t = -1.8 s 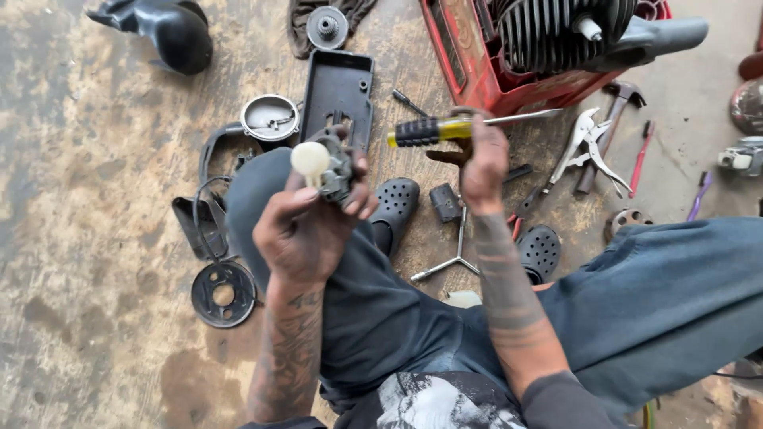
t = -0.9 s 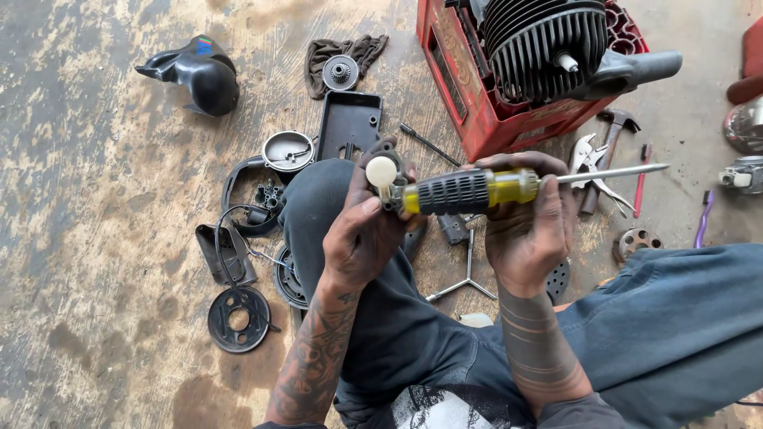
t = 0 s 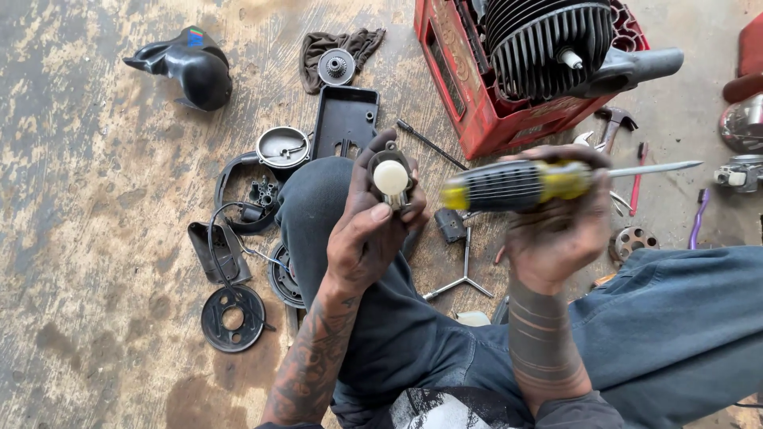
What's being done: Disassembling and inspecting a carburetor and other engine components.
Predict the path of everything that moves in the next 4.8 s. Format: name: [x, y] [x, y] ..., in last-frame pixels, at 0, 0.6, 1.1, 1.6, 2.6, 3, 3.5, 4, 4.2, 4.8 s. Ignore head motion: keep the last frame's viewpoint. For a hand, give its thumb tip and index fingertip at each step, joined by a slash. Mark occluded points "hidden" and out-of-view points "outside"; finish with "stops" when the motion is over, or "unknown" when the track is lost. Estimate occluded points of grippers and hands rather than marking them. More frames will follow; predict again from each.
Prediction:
yellow and black screwdriver: [558, 181] [563, 186] [505, 218] [503, 221] [517, 223] [520, 229] [523, 240] [518, 238] [515, 238] [524, 245]
carburetor cover with white float: [391, 180] [387, 182] [433, 216] [441, 228] [453, 223] [454, 228] [454, 241] [454, 238] [451, 238] [454, 245]
left hand: [383, 208]/[389, 127] [364, 221]/[381, 135] [418, 247]/[417, 160] [422, 256]/[434, 172] [442, 243]/[455, 205] [449, 250]/[454, 209] [451, 263]/[453, 225] [440, 255]/[445, 226] [440, 253]/[442, 228] [457, 264]/[442, 236]
right hand: [605, 176]/[570, 151] [608, 176]/[577, 158] [464, 226]/[462, 179] [458, 241]/[454, 206] [465, 238]/[471, 202] [465, 242]/[471, 211] [466, 261]/[473, 222] [464, 263]/[474, 224] [465, 262]/[474, 222] [466, 271]/[475, 228]

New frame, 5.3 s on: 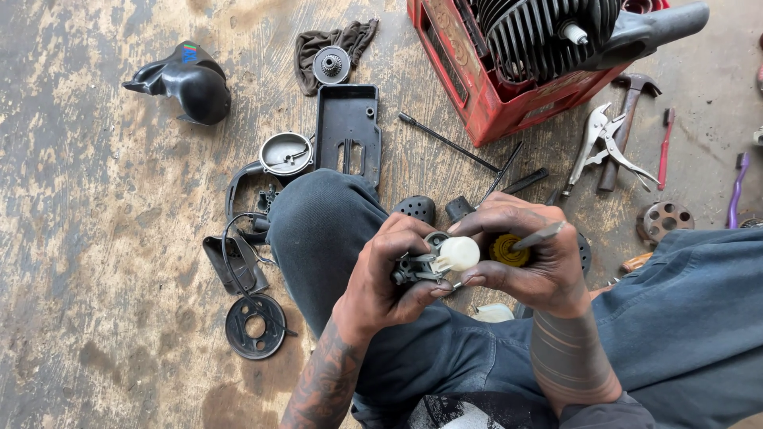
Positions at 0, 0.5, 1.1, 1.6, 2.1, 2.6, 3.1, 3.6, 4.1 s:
yellow and black screwdriver: [511, 248] [510, 250] [536, 200] [501, 171] [504, 118] [574, 78] [475, 133] [579, 86] [516, 192]
carburetor cover with white float: [439, 261] [436, 263] [413, 211] [418, 201] [423, 196] [425, 196] [420, 197] [418, 194] [450, 227]
left hand: [447, 286]/[426, 249] [444, 291]/[424, 252] [407, 231]/[410, 202] [427, 209]/[428, 201] [423, 205]/[424, 201] [423, 215]/[425, 201] [424, 209]/[427, 204] [421, 218]/[418, 190] [445, 251]/[455, 220]
right hand: [461, 277]/[455, 235] [457, 283]/[450, 235] [530, 221]/[541, 150] [480, 191]/[496, 142] [461, 148]/[484, 86] [562, 81]/[583, 30] [453, 149]/[461, 107] [550, 96]/[577, 39] [504, 175]/[481, 160]

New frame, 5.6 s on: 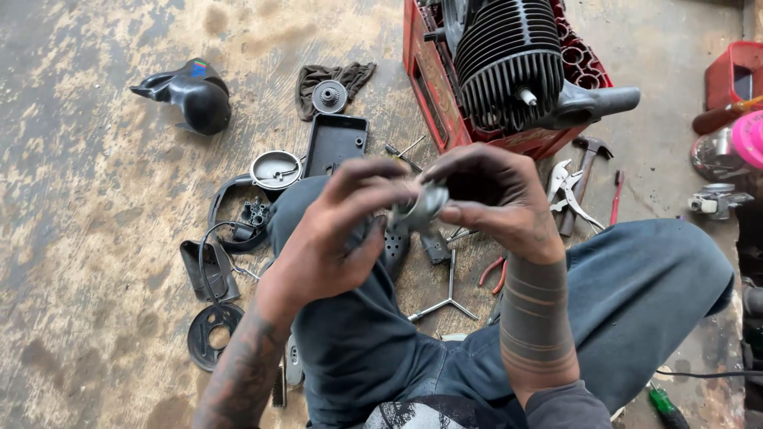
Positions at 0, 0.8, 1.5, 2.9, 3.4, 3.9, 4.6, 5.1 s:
carburetor cover with white float: [418, 206] [467, 220] [474, 228] [630, 186] [622, 161] [625, 145] [582, 199] [516, 225]
gray metal carburetor body: [254, 214] [254, 214] [254, 214] [270, 209] [263, 205] [276, 206] [464, 256] [488, 228]
left hand: [379, 235]/[415, 201] [475, 265]/[445, 219] [454, 271]/[443, 250] [281, 219]/[253, 216] [279, 212]/[240, 209] [264, 216]/[260, 183] [450, 270]/[459, 197] [493, 219]/[455, 184]
right hand: [443, 215]/[434, 171] [482, 239]/[473, 193] [504, 256]/[490, 201] [657, 171]/[623, 158] [645, 159]/[624, 140] [650, 151]/[619, 118] [596, 224]/[626, 172] [517, 244]/[537, 176]

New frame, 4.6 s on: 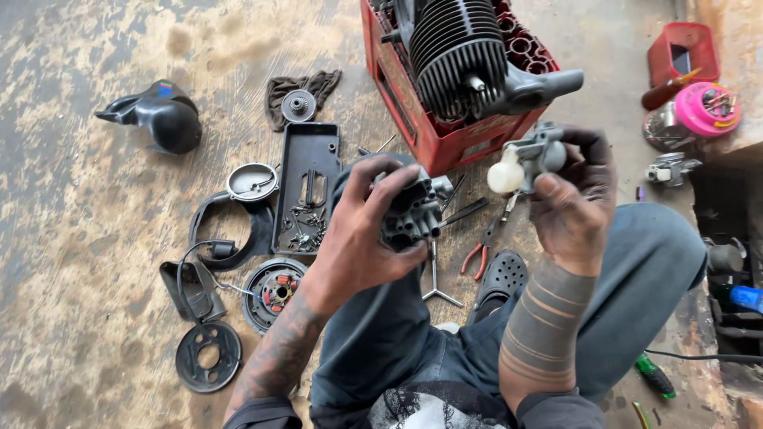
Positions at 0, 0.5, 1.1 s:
carburetor cover with white float: [529, 160] [471, 188] [492, 185]
gray metal carburetor body: [414, 207] [443, 174] [420, 183]
left hand: [419, 242]/[417, 168] [453, 188]/[410, 155] [431, 206]/[422, 173]
right hand: [544, 181]/[565, 130] [473, 204]/[486, 141] [508, 184]/[494, 151]

